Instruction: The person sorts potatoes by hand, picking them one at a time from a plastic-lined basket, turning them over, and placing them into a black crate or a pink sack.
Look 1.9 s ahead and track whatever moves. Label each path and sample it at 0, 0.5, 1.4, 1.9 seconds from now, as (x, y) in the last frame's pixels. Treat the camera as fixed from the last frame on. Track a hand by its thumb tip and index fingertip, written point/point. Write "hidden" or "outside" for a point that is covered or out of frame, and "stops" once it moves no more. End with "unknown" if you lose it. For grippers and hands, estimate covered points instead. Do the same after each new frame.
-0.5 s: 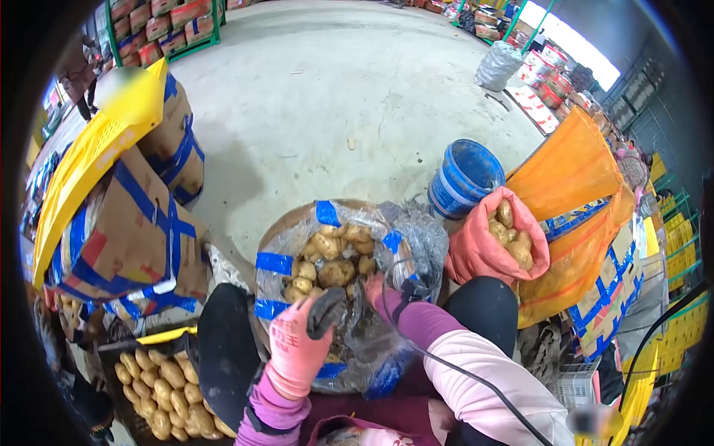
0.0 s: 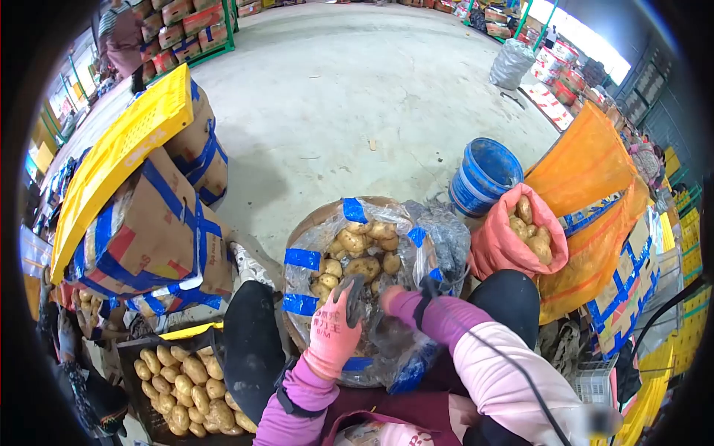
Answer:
large yellow potato: (361, 269) (382, 312) (366, 296) (362, 293)
left hand: (360, 316)/(352, 281) (385, 325)/(359, 285) (338, 293)/(342, 286) (320, 291)/(331, 277)
right hand: (389, 307)/(387, 303) (385, 315)/(370, 287) (373, 306)/(371, 270) (375, 321)/(367, 265)

